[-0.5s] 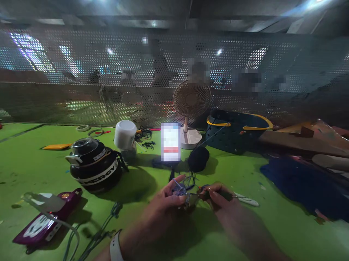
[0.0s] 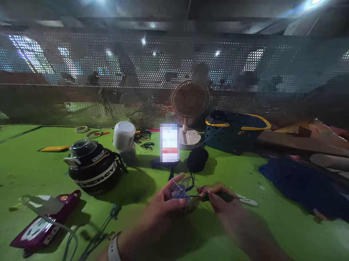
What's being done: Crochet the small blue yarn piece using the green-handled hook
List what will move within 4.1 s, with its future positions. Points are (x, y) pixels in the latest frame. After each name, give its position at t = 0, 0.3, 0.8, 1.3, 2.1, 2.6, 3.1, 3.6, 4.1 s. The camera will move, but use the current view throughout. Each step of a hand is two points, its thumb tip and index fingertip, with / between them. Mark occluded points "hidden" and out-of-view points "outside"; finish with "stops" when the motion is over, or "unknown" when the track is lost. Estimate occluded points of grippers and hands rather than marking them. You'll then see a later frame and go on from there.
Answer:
small blue crochet piece: (183, 197) (185, 196) (192, 213) (195, 205) (246, 193) (249, 200) (228, 214) (201, 199) (200, 197)
green-handled crochet hook: (214, 197) (211, 203) (213, 208) (220, 203) (251, 184) (255, 187) (252, 200) (231, 202) (233, 209)
left hand: (188, 202)/(186, 176) (193, 200)/(178, 169) (176, 179)/(179, 166) (195, 211)/(163, 167) (164, 166)/(156, 183) (149, 169)/(181, 157) (214, 209)/(215, 210) (212, 204)/(200, 174) (212, 202)/(204, 179)
right hand: (205, 191)/(207, 196) (203, 204)/(196, 197) (208, 204)/(199, 206) (211, 197)/(205, 199) (256, 174)/(246, 174) (258, 177)/(247, 179) (252, 192)/(241, 196) (224, 197)/(216, 195) (214, 207)/(215, 200)

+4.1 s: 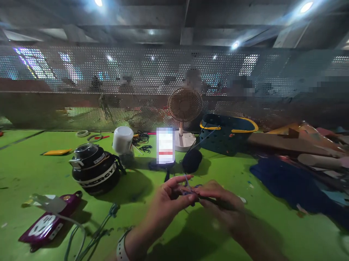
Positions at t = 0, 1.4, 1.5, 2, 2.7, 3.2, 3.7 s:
small blue crochet piece: (189, 193) (187, 195) (187, 195) (186, 197) (189, 196) (185, 203) (186, 207)
green-handled crochet hook: (215, 202) (217, 189) (217, 189) (217, 191) (209, 199) (213, 190) (216, 188)
left hand: (198, 196)/(193, 177) (191, 194)/(188, 176) (191, 196)/(189, 176) (191, 198)/(189, 177) (193, 195)/(188, 172) (186, 204)/(193, 184) (187, 207)/(196, 189)
right hand: (201, 201)/(200, 194) (211, 189)/(210, 187) (212, 190)/(211, 188) (212, 194)/(211, 190) (201, 201)/(195, 195) (207, 195)/(205, 190) (211, 198)/(207, 193)

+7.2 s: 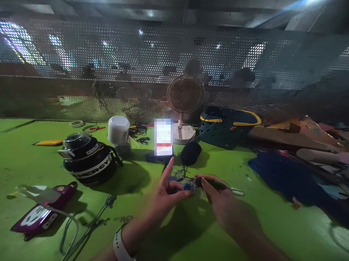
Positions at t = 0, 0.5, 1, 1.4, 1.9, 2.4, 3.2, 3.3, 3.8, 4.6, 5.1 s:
small blue crochet piece: (190, 187) (186, 184) (185, 190) (182, 195) (182, 197) (187, 192) (189, 186) (189, 187) (186, 185) (189, 192) (184, 183)
green-handled crochet hook: (214, 184) (211, 190) (209, 191) (204, 195) (204, 196) (207, 194) (211, 188) (212, 189) (212, 193) (215, 197) (211, 186)
left hand: (192, 191)/(172, 160) (194, 189)/(164, 161) (183, 177)/(175, 161) (186, 180)/(183, 167) (184, 182)/(187, 185) (194, 196)/(188, 172) (188, 191)/(181, 162) (188, 190)/(181, 163) (190, 188)/(171, 158) (193, 198)/(168, 158) (187, 184)/(164, 157)
right hand: (199, 179)/(196, 178) (197, 188)/(193, 180) (191, 186)/(188, 181) (188, 192)/(186, 183) (191, 196)/(189, 187) (194, 189)/(190, 185) (196, 184)/(194, 178) (196, 185)/(194, 179) (197, 184)/(193, 181) (198, 188)/(194, 182) (199, 183)/(197, 178)

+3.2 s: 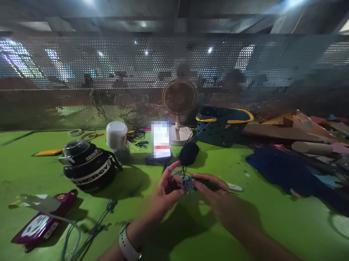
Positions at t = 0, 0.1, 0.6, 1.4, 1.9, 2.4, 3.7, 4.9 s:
small blue crochet piece: (188, 184) (187, 185) (185, 184) (188, 191) (183, 182) (188, 187) (209, 182) (187, 187)
green-handled crochet hook: (208, 184) (209, 185) (209, 189) (212, 192) (209, 183) (213, 189) (216, 171) (217, 182)
left hand: (186, 189)/(179, 162) (186, 188)/(179, 163) (188, 186)/(169, 159) (191, 195)/(166, 159) (185, 182)/(162, 158) (185, 180)/(169, 159) (164, 163)/(164, 165) (189, 189)/(190, 179)
right hand: (194, 182)/(192, 176) (194, 182)/(192, 177) (195, 182)/(191, 178) (196, 186)/(191, 180) (197, 181)/(196, 177) (196, 185)/(193, 182) (211, 166)/(209, 163) (206, 182)/(204, 180)

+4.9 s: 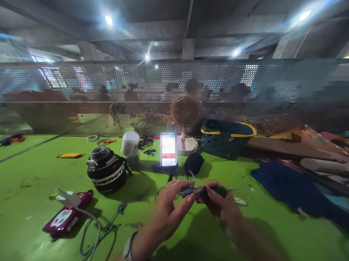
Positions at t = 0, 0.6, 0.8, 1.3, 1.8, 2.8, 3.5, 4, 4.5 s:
small blue crochet piece: (191, 194) (196, 195) (197, 194) (192, 199) (195, 203) (189, 197) (189, 203) (184, 197) (184, 199)
green-handled crochet hook: (217, 191) (216, 188) (216, 190) (217, 194) (216, 196) (207, 208) (212, 202) (205, 191) (205, 189)
left hand: (193, 195)/(194, 187) (188, 195)/(196, 198) (191, 201)/(194, 184) (195, 198)/(189, 177) (196, 201)/(180, 172) (191, 197)/(171, 166) (188, 206)/(183, 176) (183, 198)/(180, 174) (182, 200)/(181, 176)
right hand: (207, 190)/(206, 188) (210, 185)/(208, 184) (206, 186)/(206, 186) (203, 190)/(202, 191) (203, 193)/(201, 193) (197, 202)/(190, 198) (200, 200)/(197, 196) (199, 189)/(196, 188) (199, 188)/(196, 190)

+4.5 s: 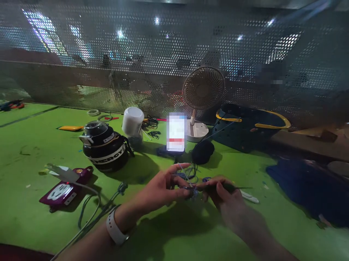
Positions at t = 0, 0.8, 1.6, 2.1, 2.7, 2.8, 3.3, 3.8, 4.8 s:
small blue crochet piece: (194, 193) (190, 201) (184, 194) (187, 192) (187, 196) (188, 196) (194, 197) (193, 191) (190, 192)
green-handled crochet hook: (222, 187) (226, 187) (216, 205) (202, 201) (202, 202) (203, 202) (220, 195) (222, 198) (222, 204)
left hand: (192, 195)/(190, 166) (191, 200)/(192, 170) (181, 195)/(191, 171) (190, 192)/(176, 157) (188, 200)/(179, 160) (187, 199)/(179, 160) (196, 203)/(187, 164) (198, 195)/(188, 164) (190, 191)/(174, 159)
right hand: (215, 185)/(210, 187) (216, 186)/(213, 189) (205, 205)/(196, 199) (204, 204)/(190, 199) (206, 209)/(197, 208) (209, 210)/(200, 207) (207, 193)/(202, 190) (203, 195)/(199, 192) (216, 204)/(206, 198)

